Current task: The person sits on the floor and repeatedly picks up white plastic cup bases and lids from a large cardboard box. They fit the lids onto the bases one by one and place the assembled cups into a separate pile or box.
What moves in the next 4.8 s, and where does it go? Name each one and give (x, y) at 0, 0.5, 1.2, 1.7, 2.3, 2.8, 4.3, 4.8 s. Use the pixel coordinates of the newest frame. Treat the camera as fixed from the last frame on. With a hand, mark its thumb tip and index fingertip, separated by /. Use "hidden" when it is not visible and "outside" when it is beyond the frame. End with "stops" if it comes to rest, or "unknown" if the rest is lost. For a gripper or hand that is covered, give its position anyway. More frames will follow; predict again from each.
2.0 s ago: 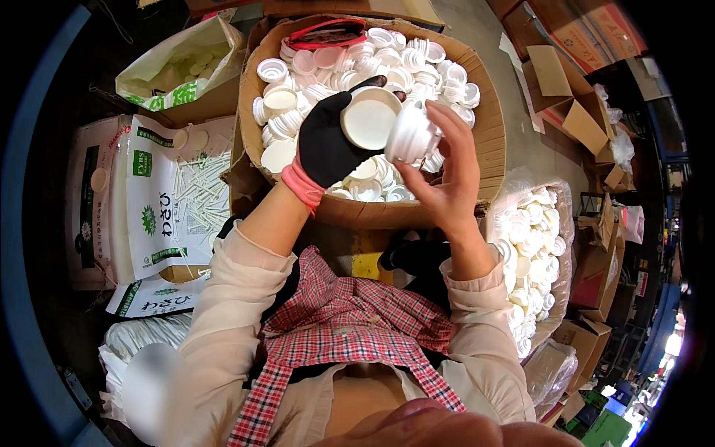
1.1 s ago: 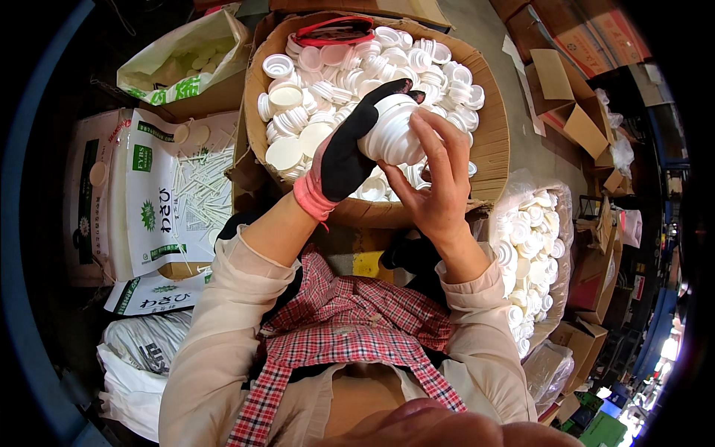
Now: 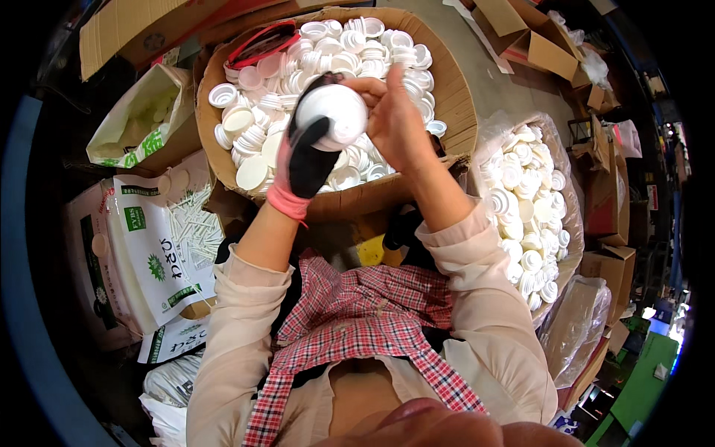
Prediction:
cream plastic cup base: (328, 116) (531, 186) hidden hidden hidden hidden hidden hidden
white ribbed plastic lid: (335, 115) (531, 185) hidden hidden hidden hidden hidden hidden
cream plastic cup base: hidden hidden hidden (204, 96) (193, 118) (249, 108) (294, 105) (313, 108)
white ribbed plastic lid: hidden hidden hidden hidden hidden (319, 144) (350, 98) (323, 112)
left hand: (334, 124)/(339, 89) (316, 113)/(330, 94) (168, 118)/(175, 97) (153, 138)/(183, 118) (176, 121)/(196, 92) (234, 101)/(265, 79) (316, 115)/(296, 81) (293, 107)/(310, 76)
right hand: (386, 70)/(343, 91) (536, 177)/(535, 188) (332, 125)/(329, 113) (225, 105)/(222, 94) (274, 99)/(275, 87) (344, 163)/(309, 144) (344, 130)/(354, 68) (322, 139)/(334, 86)

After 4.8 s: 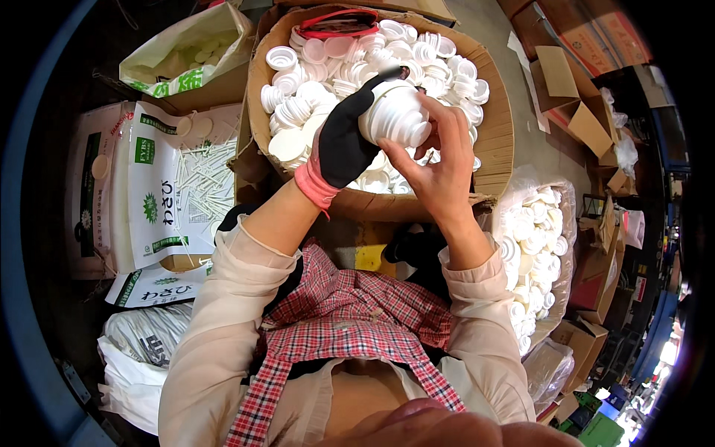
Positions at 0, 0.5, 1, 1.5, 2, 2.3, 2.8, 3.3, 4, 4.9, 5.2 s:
cream plastic cup base: (388, 110) (386, 106) (405, 130) (535, 249) hidden hidden hidden hidden hidden hidden hidden
white ribbed plastic lid: (399, 118) (395, 112) (415, 135) (535, 248) hidden hidden hidden hidden hidden hidden hidden
cream plastic cup base: hidden hidden hidden hidden hidden hidden (317, 85) (341, 92) (371, 97) (373, 106) (371, 105)
white ribbed plastic lid: hidden hidden hidden hidden hidden hidden hidden (389, 109) (389, 153) (384, 115) (383, 114)
left hand: (372, 101)/(393, 77) (399, 125)/(400, 79) (402, 154)/(394, 113) (372, 105)/(384, 86) (327, 76)/(339, 61) (340, 85)/(343, 77) (275, 62)/(330, 60) (368, 121)/(349, 72) (368, 99)/(372, 72) (381, 119)/(380, 80) (374, 115)/(378, 79)
right hand: (388, 143)/(420, 98) (406, 133)/(432, 88) (450, 91)/(413, 97) (530, 243)/(547, 249) (425, 154)/(430, 143) (386, 147)/(391, 145) (375, 133)/(388, 132) (399, 121)/(412, 113) (396, 179)/(378, 141) (378, 141)/(403, 92) (376, 140)/(402, 94)

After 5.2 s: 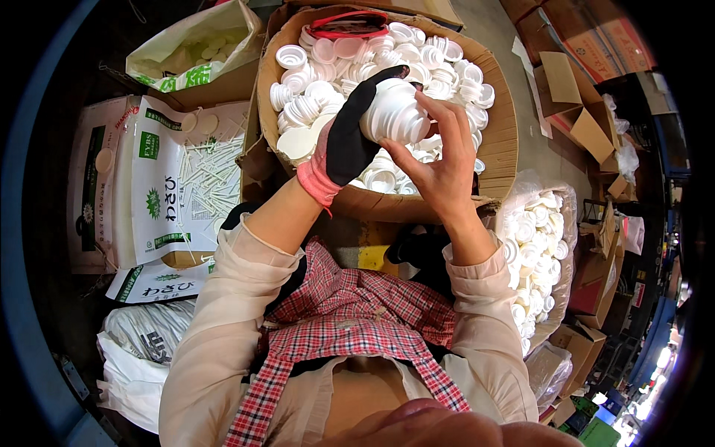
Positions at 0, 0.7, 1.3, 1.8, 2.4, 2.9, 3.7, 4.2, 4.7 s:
cream plastic cup base: (388, 107) (407, 128) (500, 178) hidden hidden hidden hidden hidden hidden
white ribbed plastic lid: (399, 116) (417, 135) (503, 180) hidden hidden hidden hidden hidden hidden
cream plastic cup base: hidden hidden hidden hidden (380, 108) (342, 96) (370, 104) (373, 99) (380, 105)
white ribbed plastic lid: hidden hidden hidden hidden hidden hidden (422, 113) (438, 113) (450, 125)
left hand: (390, 117)/(395, 81) (422, 158)/(421, 97) (398, 117)/(409, 93) (367, 98)/(379, 85) (337, 76)/(349, 68) (299, 61)/(350, 58) (343, 66)/(395, 83) (368, 81)/(404, 77) (398, 127)/(394, 90)
right hand: (391, 142)/(419, 97) (457, 94)/(412, 110) (502, 188)/(511, 177) (533, 238)/(535, 236) (400, 108)/(403, 109) (392, 132)/(394, 129) (440, 122)/(442, 117) (457, 127)/(446, 99) (428, 148)/(464, 98)

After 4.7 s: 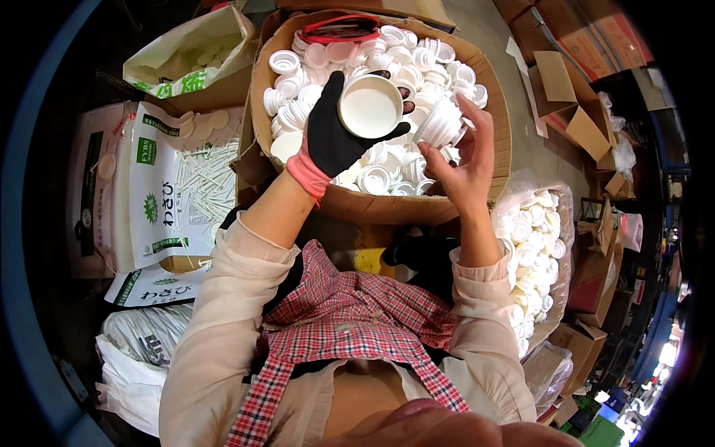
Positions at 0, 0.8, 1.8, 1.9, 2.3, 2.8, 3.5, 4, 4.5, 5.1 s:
cream plastic cup base: (371, 106) (383, 119) (402, 141) (400, 133) (520, 251) hidden hidden hidden hidden hidden
white ribbed plastic lid: (440, 124) (393, 125) (411, 146) (407, 136) (521, 250) hidden hidden hidden hidden hidden
cream plastic cup base: hidden hidden hidden hidden hidden hidden (323, 106) (304, 79) (328, 84) (352, 108)
white ribbed plastic lid: hidden hidden hidden hidden hidden hidden hidden hidden (427, 101) (398, 111)
left hand: (389, 127)/(385, 92) (393, 129)/(397, 94) (408, 170)/(411, 113) (397, 153)/(388, 120) (352, 106)/(365, 88) (325, 82)/(341, 72) (315, 107)/(308, 82) (281, 64)/(320, 57) (296, 67)/(339, 57) (327, 83)/(373, 78)
right hand: (418, 147)/(453, 97) (394, 154)/(402, 106) (448, 101)/(416, 128) (436, 102)/(415, 107) (517, 245)/(531, 245) (503, 217)/(508, 209) (332, 108)/(328, 98) (368, 159)/(359, 133) (441, 126)/(440, 81) (404, 125)/(401, 90)

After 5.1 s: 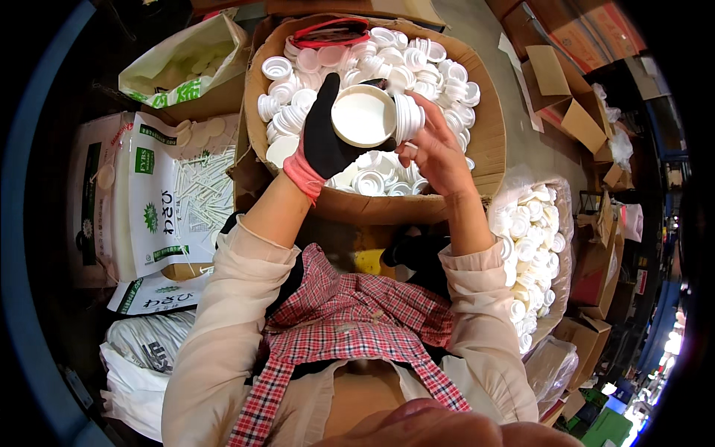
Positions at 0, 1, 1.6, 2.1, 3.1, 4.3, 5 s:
cream plastic cup base: (363, 115) (370, 117) (371, 116) (384, 134) hidden hidden hidden
white ribbed plastic lid: (408, 118) (382, 124) (382, 123) (395, 139) hidden hidden hidden
cream plastic cup base: hidden hidden hidden hidden hidden (375, 113) (426, 139)
brown cloth: (455, 178) (455, 178) (455, 178) (455, 178) (455, 178) (455, 178) (440, 126)
left hand: (338, 91)/(383, 85) (376, 127)/(378, 88) (379, 124)/(378, 83) (403, 159)/(404, 100) (335, 94)/(351, 81) (353, 121)/(344, 99) (427, 143)/(427, 142)
right hand: (415, 132)/(410, 96) (375, 150)/(396, 102) (377, 154)/(392, 103) (443, 99)/(394, 107) (521, 273)/(529, 282) (395, 113)/(390, 110) (437, 142)/(444, 126)

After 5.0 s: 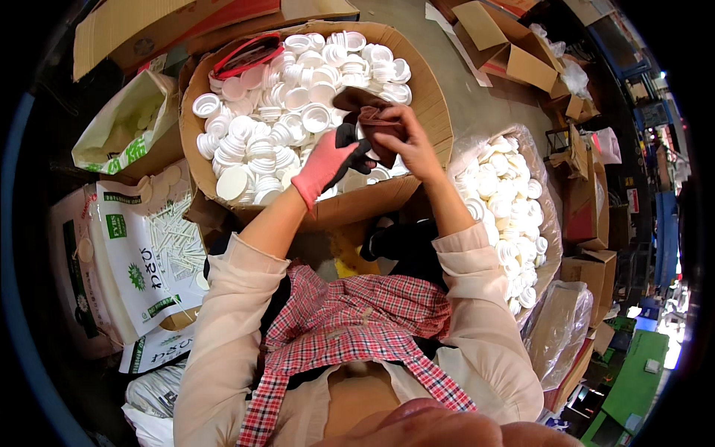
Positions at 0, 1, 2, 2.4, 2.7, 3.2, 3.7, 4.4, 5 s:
cream plastic cup base: (366, 139) (257, 120) (264, 129) (291, 127) (269, 121) (285, 136) (283, 127) (303, 134) (313, 137)
white ribbed plastic lid: hidden hidden (319, 179) (328, 170) (343, 143) (329, 115) (360, 105) (314, 134) (325, 138)
brown cloth: (378, 121) (387, 152) stops
left hand: (367, 142)/(369, 141) (211, 102)/(258, 84) (215, 107)/(267, 83) (245, 109)/(282, 76) (237, 106)/(270, 89) (241, 103)/(306, 99) (239, 100)/(298, 84) (328, 146)/(311, 99) (333, 148)/(326, 102)
right hand: (378, 138)/(382, 120) (330, 148)/(342, 145) (331, 185)/(318, 178) (331, 160)/(316, 149) (342, 127)/(338, 116) (343, 128)/(332, 104) (347, 135)/(356, 86) (320, 159)/(314, 114) (339, 105)/(329, 99)

